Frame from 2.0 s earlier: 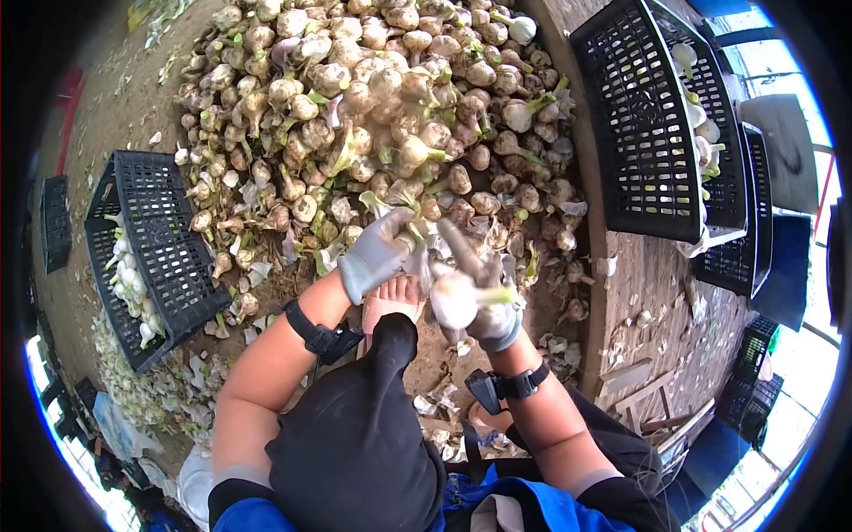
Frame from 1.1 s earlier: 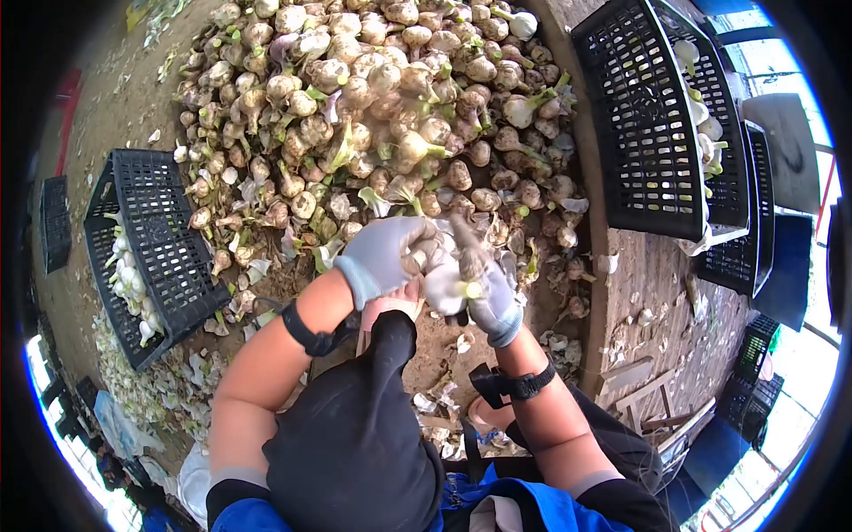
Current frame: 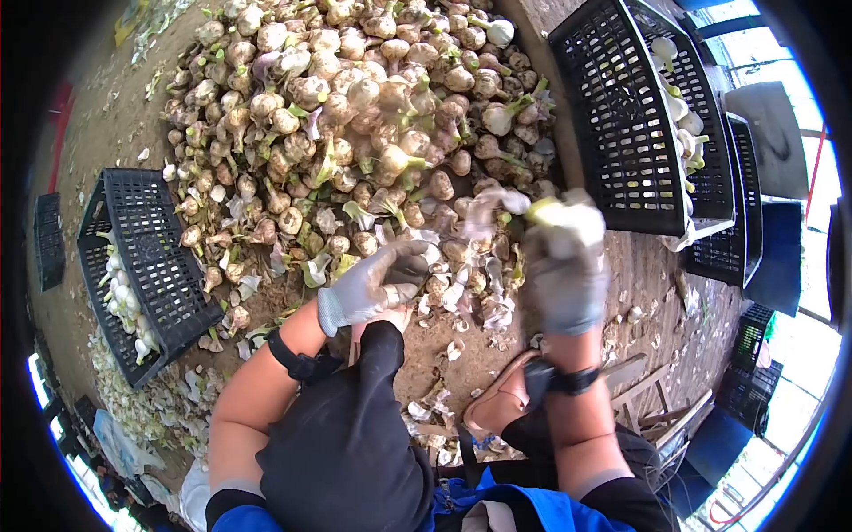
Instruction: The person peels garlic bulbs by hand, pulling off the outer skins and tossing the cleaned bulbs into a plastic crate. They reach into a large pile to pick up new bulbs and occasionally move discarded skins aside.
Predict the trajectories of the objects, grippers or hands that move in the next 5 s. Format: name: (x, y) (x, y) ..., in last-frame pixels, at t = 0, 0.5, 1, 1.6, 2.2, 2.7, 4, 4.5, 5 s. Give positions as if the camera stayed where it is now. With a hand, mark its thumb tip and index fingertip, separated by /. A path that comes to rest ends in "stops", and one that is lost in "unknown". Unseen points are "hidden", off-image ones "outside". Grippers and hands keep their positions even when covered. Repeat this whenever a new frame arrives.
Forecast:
large white garlic bulb with green stem: (498, 118) (499, 114) (425, 244) (440, 242) (430, 255) (451, 268) (429, 232) (421, 240) (392, 232)
left hand: (415, 293)/(427, 253) (418, 293)/(428, 267) (428, 258)/(426, 224) (406, 209)/(410, 183) (408, 257)/(423, 244) (382, 282)/(406, 235) (402, 266)/(413, 249) (384, 273)/(400, 262) (350, 241)/(351, 229)
right hand: (583, 230)/(564, 195) (497, 111)/(518, 107) (434, 251)/(453, 205) (411, 259)/(438, 233) (445, 247)/(440, 224) (484, 242)/(460, 225) (445, 237)/(446, 233) (446, 241)/(444, 255) (462, 260)/(468, 238)

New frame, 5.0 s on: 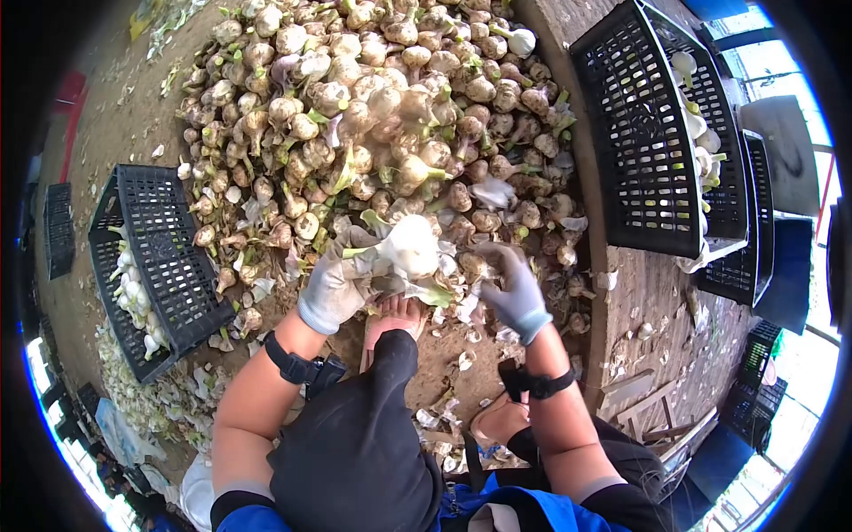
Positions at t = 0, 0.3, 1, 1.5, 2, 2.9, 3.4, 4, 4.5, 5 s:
large white garlic bulb with green stem: (411, 246) (417, 252) (455, 277) (429, 259) (452, 294) (711, 206) stops
garlic bulb with brown outer skin: hidden hidden hidden hidden hidden (561, 214) (596, 255) (602, 465) hidden hidden
handful of loose garlic skins: hidden hidden hidden hidden (404, 256) (383, 276) (337, 277) (259, 360) hidden hidden
left hand: (370, 255)/(371, 242) (409, 281)/(398, 271) (389, 273)/(396, 263) (376, 273)/(401, 270) (416, 291)/(427, 285) (378, 287)/(393, 280) (334, 289)/(343, 270) (284, 381)/(281, 373) outside unknown
right hand: (479, 274)/(486, 253) (437, 270)/(451, 271) (500, 291)/(478, 283) (439, 317)/(460, 252) (447, 292)/(464, 258) (559, 229)/(564, 194) (581, 258)/(600, 236) (610, 480)/(617, 437) unknown

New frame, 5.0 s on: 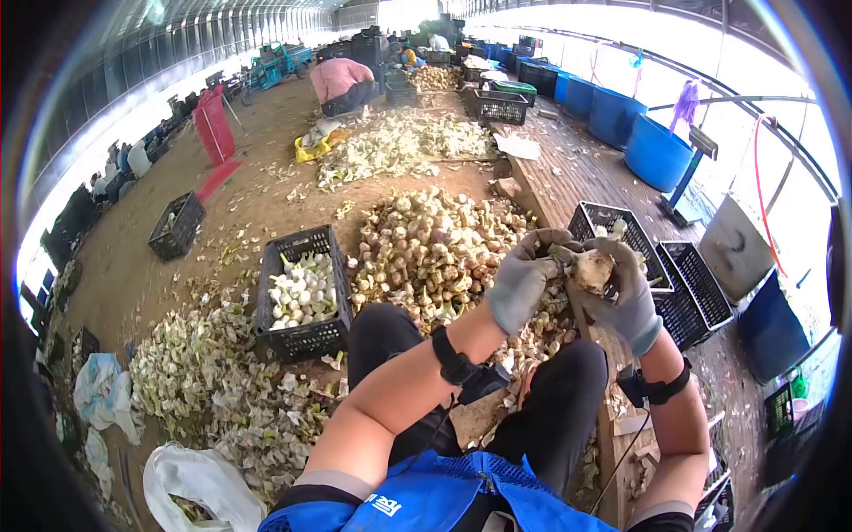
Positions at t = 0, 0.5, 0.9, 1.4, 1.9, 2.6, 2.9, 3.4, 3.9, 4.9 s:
garlic bulb with brown outer skin: (592, 270) (566, 252) (548, 278) (544, 313) (536, 310) (534, 304) (532, 306) (532, 315) (535, 310) (531, 327)
left hand: (558, 256)/(563, 236) (555, 245)/(548, 228) (531, 283)/(535, 266) (520, 306)/(525, 298) (530, 322)/(532, 303) (519, 310)/(518, 306) (516, 307)/(516, 302) (520, 321)/(521, 320) (522, 320)/(526, 319) (518, 331)/(520, 331)
right hand: (580, 301)/(597, 252) (567, 264)/(568, 254) (558, 272)/(548, 271) (551, 294)/(531, 296) (544, 311)/(545, 301) (544, 315)/(547, 315) (547, 305)/(544, 312) (545, 306)/(546, 316) (560, 297)/(554, 304) (541, 316)/(539, 327)

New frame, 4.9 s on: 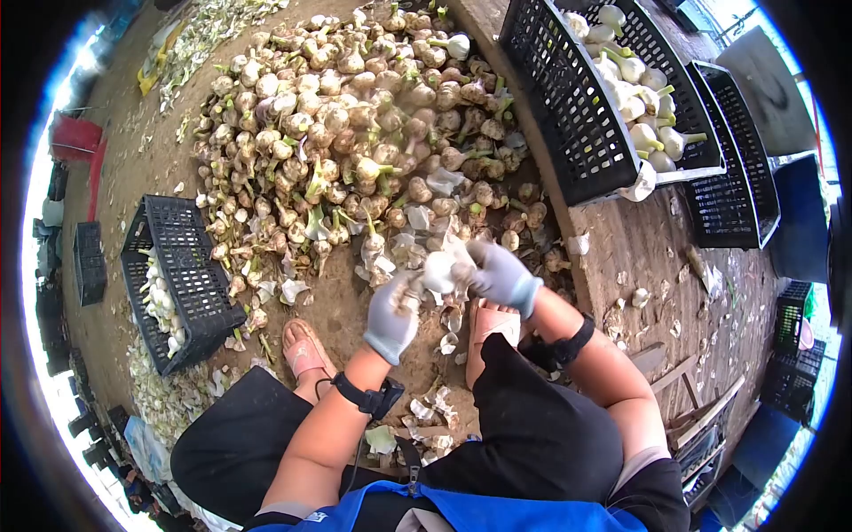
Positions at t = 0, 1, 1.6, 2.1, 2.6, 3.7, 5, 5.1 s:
pink-streaked garlic bulb: hidden hidden (414, 227) (412, 255) (447, 257) (467, 287) (458, 262) (455, 262)
left hand: (417, 285)/(423, 278) (469, 181)/(473, 159) (400, 205)/(403, 201) (398, 256)/(400, 245) (405, 240)/(416, 227) (395, 265)/(411, 242) (439, 279)/(435, 253) (456, 280)/(448, 258)
right hand: (455, 255)/(460, 264) (497, 289)/(495, 288) (479, 278)/(481, 270) (477, 294)/(481, 284) (437, 282)/(446, 234) (468, 264)/(446, 237) (466, 247)/(455, 230) (471, 252)/(460, 230)

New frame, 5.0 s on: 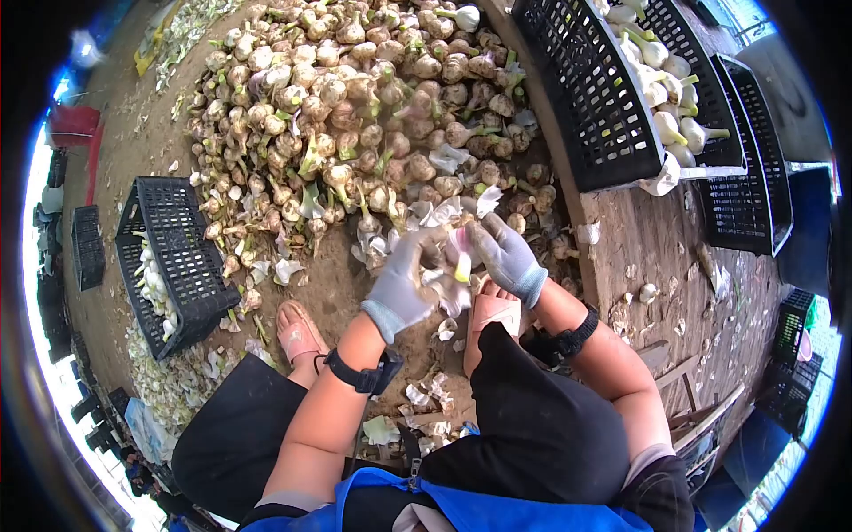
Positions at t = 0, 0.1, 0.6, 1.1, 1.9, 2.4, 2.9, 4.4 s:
pink-streaked garlic bulb: (459, 247) (457, 247) (443, 236) (424, 246) (634, 145) (711, 153) stops
white garlic bulb with long green stem: hidden hidden hidden hidden hidden (514, 214) (468, 228) (459, 230)
left hand: (438, 267)/(435, 239) (457, 270)/(449, 245) (434, 264)/(426, 257) (394, 254)/(403, 244) (597, 174)/(583, 136) (477, 229)/(465, 203) (423, 217)/(437, 203) (443, 258)/(436, 236)
right hand: (469, 233)/(458, 213) (474, 238)/(463, 213) (473, 246)/(476, 239) (496, 246)/(498, 224) (525, 225)/(537, 204) (514, 224)/(522, 205) (463, 253)/(477, 216) (487, 235)/(480, 193)

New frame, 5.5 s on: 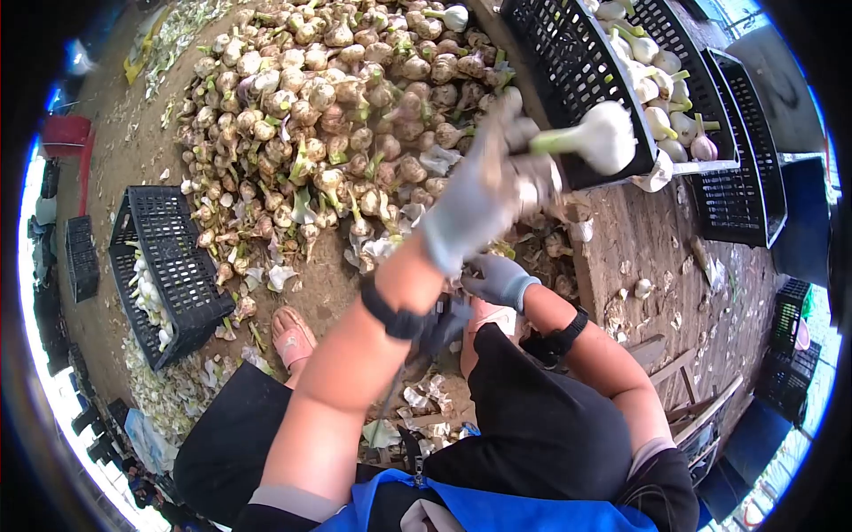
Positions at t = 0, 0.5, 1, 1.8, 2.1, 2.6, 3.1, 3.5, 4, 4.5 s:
white garlic bulb with long green stem: (604, 137) (529, 140) (529, 140) (529, 140) (526, 187) (520, 251) (558, 198) hidden hidden hidden
round garlic bulb with green stem: hidden (478, 209) (476, 226) (477, 280) (464, 230) (463, 158) (674, 137) hidden hidden hidden
dirty brown garlic bulb: hidden hidden hidden hidden hidden hidden hidden (485, 162) (496, 215) (456, 217)
left hand: (514, 163)/(509, 117) (451, 207)/(453, 187) (447, 213)/(442, 184) (404, 240)/(410, 214) (450, 253)/(446, 219) (408, 191)/(414, 154) (354, 174)/(340, 141) (468, 186)/(475, 158) (468, 201)/(473, 181) (435, 199)/(430, 171)
right hand: (467, 283)/(465, 265) (493, 234)/(493, 211) (468, 244)/(469, 216) (489, 246)/(456, 223) (487, 217)/(480, 208) (517, 278)/(522, 257) (566, 231)/(577, 198) (622, 186)/(638, 160) (495, 228)/(508, 194) (453, 247)/(459, 194)

